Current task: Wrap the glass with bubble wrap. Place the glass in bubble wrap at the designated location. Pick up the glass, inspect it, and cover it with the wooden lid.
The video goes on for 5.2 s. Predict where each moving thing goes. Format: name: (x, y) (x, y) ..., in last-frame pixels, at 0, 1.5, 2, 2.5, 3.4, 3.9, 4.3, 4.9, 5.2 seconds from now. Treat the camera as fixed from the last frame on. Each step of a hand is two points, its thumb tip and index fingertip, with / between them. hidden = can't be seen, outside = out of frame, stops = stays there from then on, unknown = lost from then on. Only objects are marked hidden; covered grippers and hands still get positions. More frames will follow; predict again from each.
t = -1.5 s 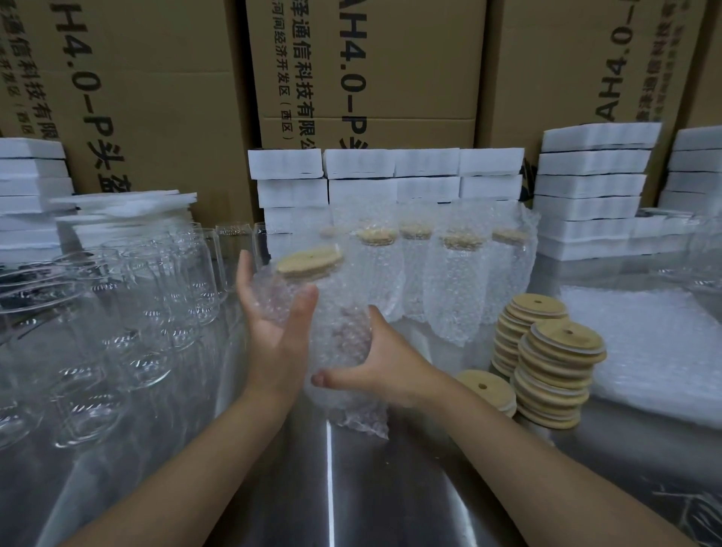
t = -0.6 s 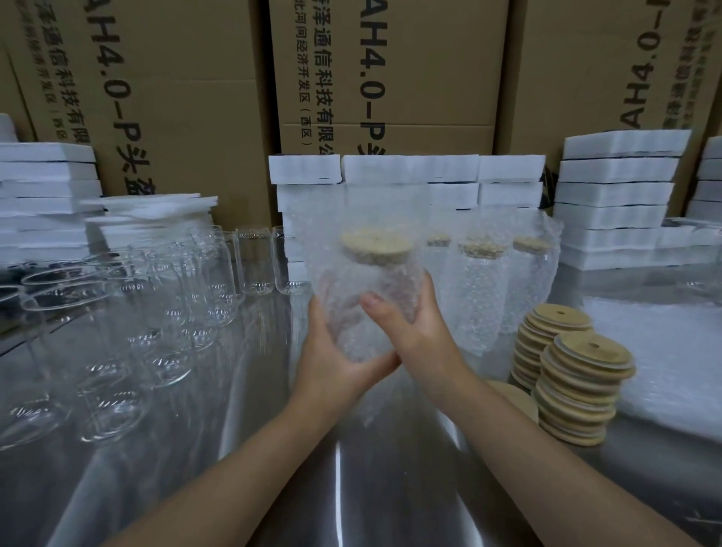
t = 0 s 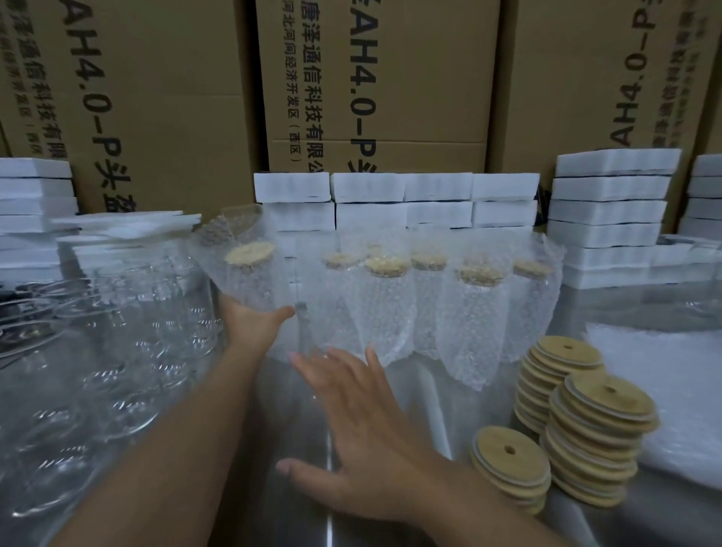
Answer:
bubble-wrapped glass with wooden lid: (253, 284) (281, 314) stops
clear drinking glass: (180, 316) (110, 342) (239, 370) (369, 371) (347, 386) (356, 382) (368, 384) (354, 367) (339, 361)
left hand: (292, 305)/(240, 288) (184, 319)/(171, 285) (278, 333)/(315, 274) (391, 379)/(414, 343) (376, 413)/(353, 334) (370, 402)/(346, 333) (373, 405)/(343, 335) (371, 392)/(324, 326) (360, 380)/(308, 326)
right hand: (275, 458)/(286, 346) (298, 460)/(297, 376) (302, 432)/(329, 344) (375, 382)/(382, 337) (343, 374)/(361, 325) (321, 399)/(368, 330) (363, 348)/(388, 337) (396, 339)/(378, 312) (356, 355)/(369, 304)

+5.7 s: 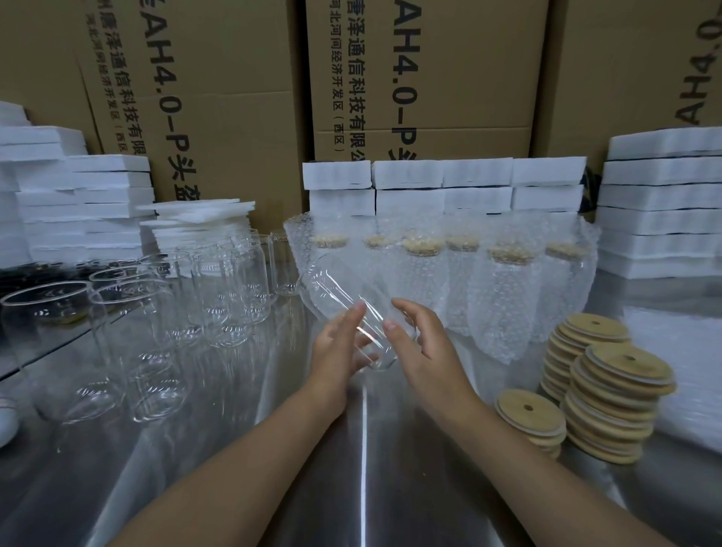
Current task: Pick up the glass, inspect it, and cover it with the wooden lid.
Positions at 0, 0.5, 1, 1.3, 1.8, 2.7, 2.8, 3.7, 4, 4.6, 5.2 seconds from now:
clear drinking glass: (350, 311) (389, 325) (412, 329) (413, 330) (411, 329) (410, 328) (411, 330) (414, 340) (416, 338) (418, 336) (400, 338)
left hand: (372, 300)/(370, 311) (352, 295)/(419, 325) (377, 303)/(429, 331) (381, 307)/(435, 340) (372, 305)/(418, 334) (414, 319)/(398, 293) (411, 319)/(399, 294) (418, 332)/(416, 317) (421, 327)/(405, 304) (391, 311)/(412, 306) (413, 328)/(399, 313)
right hand: (382, 321)/(387, 297) (358, 342)/(400, 279) (379, 319)/(414, 289) (411, 306)/(417, 290) (444, 296)/(420, 289) (419, 301)/(432, 266) (422, 297)/(439, 263) (407, 307)/(436, 281) (409, 302)/(438, 277) (414, 299)/(433, 281) (424, 294)/(439, 308)

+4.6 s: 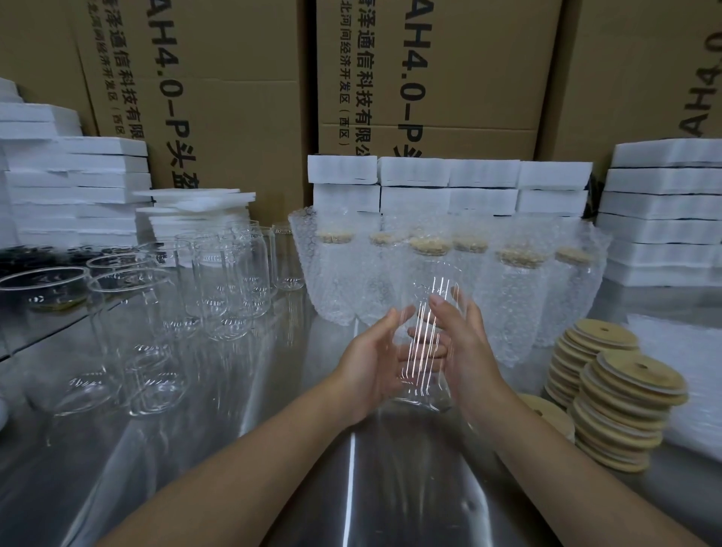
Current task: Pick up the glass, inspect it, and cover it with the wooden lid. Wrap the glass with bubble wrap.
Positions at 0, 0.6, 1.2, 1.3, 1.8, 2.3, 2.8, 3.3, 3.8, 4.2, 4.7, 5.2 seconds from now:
clear drinking glass: (426, 336) (408, 338) (384, 329) (385, 329) (404, 332) (416, 342) (417, 344) (415, 346) (419, 338) (419, 342) (417, 341) (387, 317)
round wooden lid: (546, 416) (546, 416) (531, 409) (526, 404) (503, 268) (451, 279) (448, 286) (444, 292) (436, 277) (440, 276) (436, 274) (394, 255)
bubble wrap bag: (688, 363) (688, 363) (688, 363) (688, 363) (688, 363) (688, 363) (688, 363) (688, 363) (688, 363) (688, 363) outside (496, 347)
left hand: (401, 310)/(419, 305) (423, 328)/(405, 312) (411, 321)/(372, 292) (411, 322)/(369, 289) (435, 341)/(386, 289) (459, 366)/(415, 293) (458, 366)/(415, 289) (456, 367)/(414, 290) (445, 354)/(403, 290) (444, 355)/(400, 291) (442, 353)/(398, 291) (418, 333)/(363, 276)
right hand: (427, 299)/(443, 281) (436, 294)/(448, 309) (515, 447)/(484, 382) (493, 434)/(482, 379) (470, 264)/(506, 260) (433, 281)/(424, 253) (431, 286)/(425, 257) (429, 291)/(419, 266) (515, 250)/(495, 227) (686, 308)/(684, 300) (712, 329)/outside (447, 303)/(446, 311)

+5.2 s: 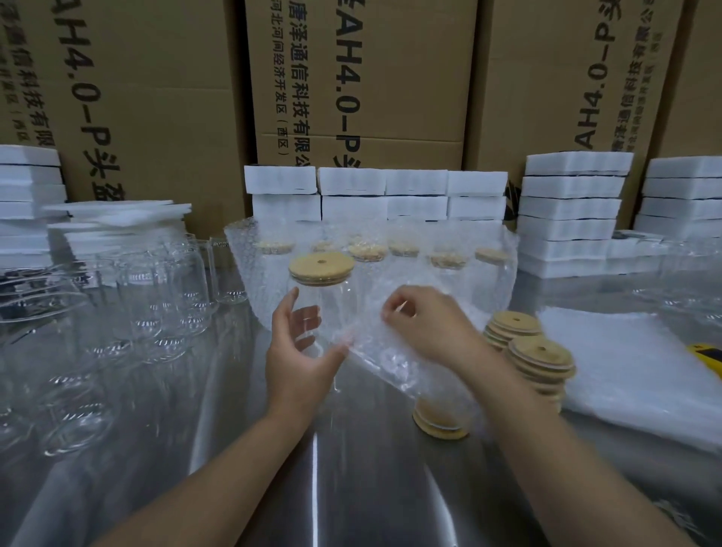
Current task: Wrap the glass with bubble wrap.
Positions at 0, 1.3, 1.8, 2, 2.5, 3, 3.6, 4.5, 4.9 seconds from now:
clear drinking glass: (325, 324) (314, 312) (320, 317) (312, 317) (325, 324) (308, 317) (346, 332) (408, 319) (405, 318)
round wooden lid: (322, 266) (300, 247) (307, 253) (294, 253) (307, 258) (287, 253) (343, 265) (430, 269) (420, 266)
bubble wrap bag: (412, 344) (394, 351) (396, 354) (396, 354) (390, 362) (394, 355) (389, 365) (367, 347) (373, 352)
left hand: (353, 337)/(300, 286) (342, 310)/(288, 271) (345, 316)/(298, 275) (339, 311)/(291, 278) (345, 318)/(305, 286) (333, 301)/(284, 281) (368, 336)/(318, 285) (351, 327)/(334, 292) (330, 327)/(338, 305)
right hand: (382, 306)/(380, 314) (345, 400)/(350, 398) (339, 406)/(351, 401) (351, 387)/(359, 401) (373, 360)/(375, 380) (351, 400)/(354, 407) (375, 352)/(373, 366) (374, 309)/(420, 292) (373, 312)/(419, 288)

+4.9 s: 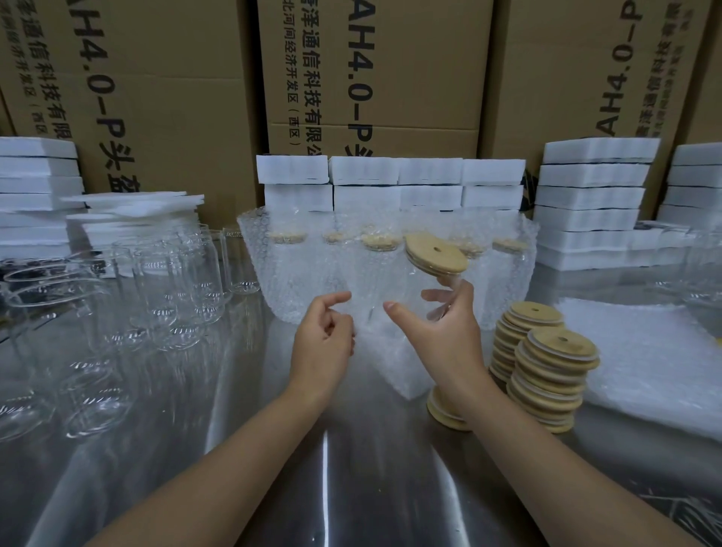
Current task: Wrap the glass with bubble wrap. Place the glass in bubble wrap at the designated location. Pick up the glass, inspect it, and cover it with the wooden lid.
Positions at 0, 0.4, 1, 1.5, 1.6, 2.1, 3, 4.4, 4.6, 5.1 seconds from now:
clear drinking glass: (420, 307) (405, 310) (345, 328) (389, 316) (398, 309) (315, 285) (298, 287) stops
round wooden lid: (435, 254) (425, 252) (324, 271) (398, 260) (416, 250) (314, 238) (296, 245) stops
bubble wrap bag: (389, 338) (384, 339) (362, 359) (383, 316) (392, 309) (313, 280) (296, 284) stops
clear drinking glass: (74, 356) (74, 356) (74, 356) (74, 356) (74, 356) (74, 356) (74, 356) (79, 362) (113, 353) (343, 346)
left hand: (342, 316)/(351, 294) (419, 373)/(354, 267) (371, 303)/(296, 249) (386, 320)/(322, 249) (412, 368)/(356, 268) (357, 307)/(291, 264) (322, 307)/(268, 273) (137, 289)/(106, 231) (125, 302)/(141, 237) (345, 327)/(386, 255)
right hand: (388, 300)/(434, 277) (378, 307)/(417, 277) (353, 338)/(378, 283) (357, 332)/(411, 272) (374, 317)/(432, 270) (367, 315)/(402, 259) (356, 334)/(372, 285) (359, 351)/(354, 329) (362, 349)/(355, 333) (333, 371)/(351, 312)

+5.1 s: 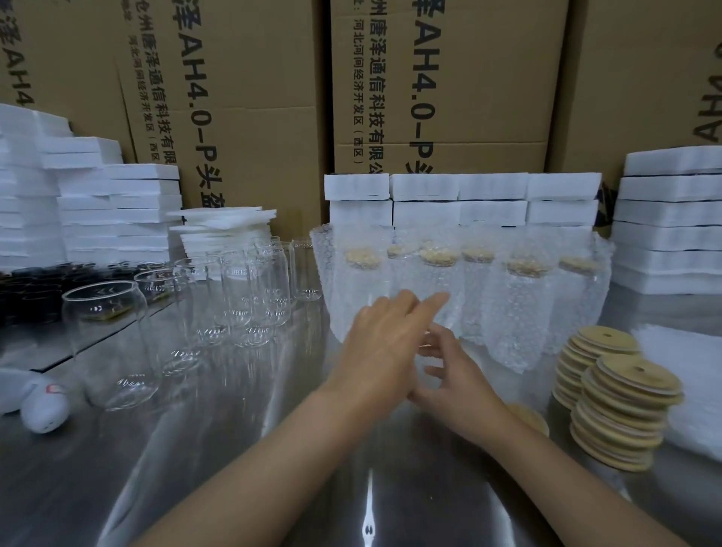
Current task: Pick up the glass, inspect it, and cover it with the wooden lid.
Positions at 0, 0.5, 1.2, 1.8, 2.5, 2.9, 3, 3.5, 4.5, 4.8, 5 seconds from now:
clear drinking glass: (400, 355) (421, 342) (419, 351) (420, 350) (435, 357) (436, 360) (436, 362) (430, 347) (414, 329) (383, 338) (383, 324)
left hand: (403, 338)/(445, 271) (440, 350)/(458, 305) (443, 394)/(398, 304) (442, 389)/(413, 317) (449, 391)/(417, 313) (451, 391)/(420, 317) (454, 396)/(422, 316) (457, 389)/(421, 315) (441, 362)/(397, 294) (374, 299)/(365, 308) (324, 298)/(353, 316)
right hand: (390, 378)/(408, 324) (412, 349)/(438, 309) (444, 328)/(452, 295) (394, 375)/(426, 304) (401, 355)/(435, 319) (421, 337)/(437, 324) (421, 335)/(434, 325) (457, 318)/(435, 313) (399, 350)/(432, 308) (406, 348)/(422, 307) (386, 366)/(417, 303)

